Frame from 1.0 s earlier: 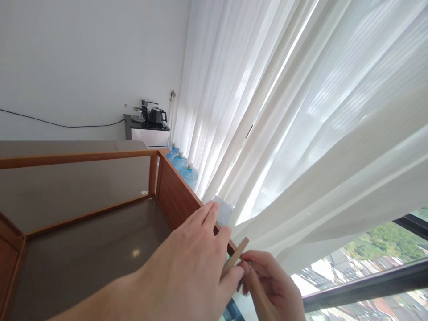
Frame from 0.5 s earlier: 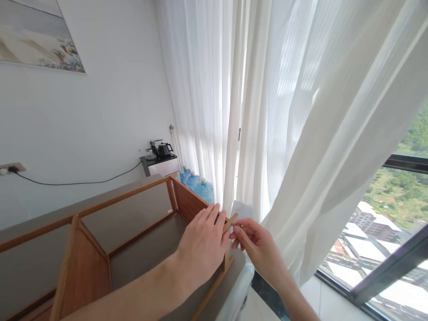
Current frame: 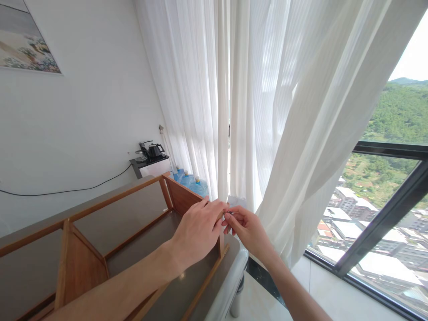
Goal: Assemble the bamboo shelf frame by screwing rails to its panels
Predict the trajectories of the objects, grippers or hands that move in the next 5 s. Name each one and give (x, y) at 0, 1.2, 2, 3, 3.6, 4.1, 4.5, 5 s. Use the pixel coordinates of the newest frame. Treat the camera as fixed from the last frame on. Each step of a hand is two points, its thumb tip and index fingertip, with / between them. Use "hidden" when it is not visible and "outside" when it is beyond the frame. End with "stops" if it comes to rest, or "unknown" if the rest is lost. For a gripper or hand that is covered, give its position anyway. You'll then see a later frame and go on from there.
right hand: (226, 214)/(224, 216) (235, 219)/(233, 219) (233, 221)/(228, 218) (232, 219)/(227, 217) (231, 218)/(226, 223) (227, 223)/(224, 226) (233, 226)/(227, 223) (232, 224)/(227, 222)

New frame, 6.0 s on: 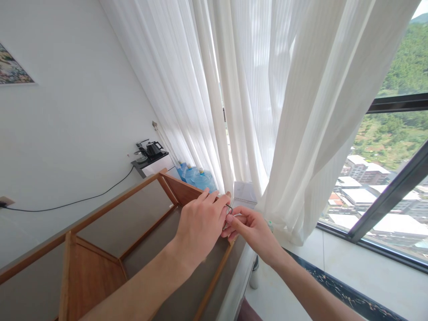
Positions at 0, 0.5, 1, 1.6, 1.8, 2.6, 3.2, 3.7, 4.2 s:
right hand: (226, 215)/(226, 220) (233, 218)/(231, 218) (235, 215)/(229, 213) (238, 213)/(232, 209) (240, 211)/(232, 208) (234, 214)/(230, 213) (235, 219)/(230, 216) (236, 214)/(228, 213) (239, 212)/(228, 207)

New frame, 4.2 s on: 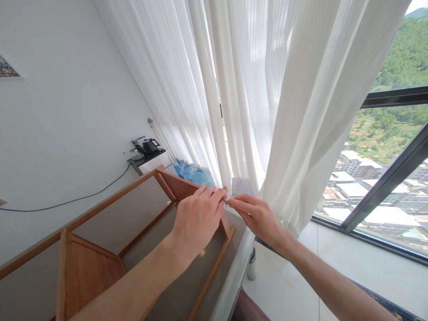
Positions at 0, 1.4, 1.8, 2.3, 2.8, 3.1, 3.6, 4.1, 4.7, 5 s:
right hand: (236, 207)/(226, 202) (231, 211)/(225, 211) (232, 208)/(228, 212) (226, 213)/(225, 221) (228, 210)/(226, 216) (230, 210)/(227, 217) (227, 210)/(225, 222) (228, 212)/(226, 218) (232, 210)/(229, 213) (241, 204)/(231, 205)

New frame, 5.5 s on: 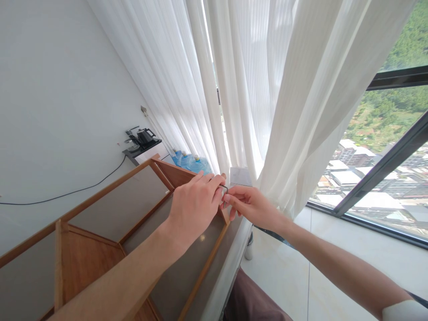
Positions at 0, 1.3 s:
right hand: (225, 197)/(225, 209) (242, 189)/(230, 189)

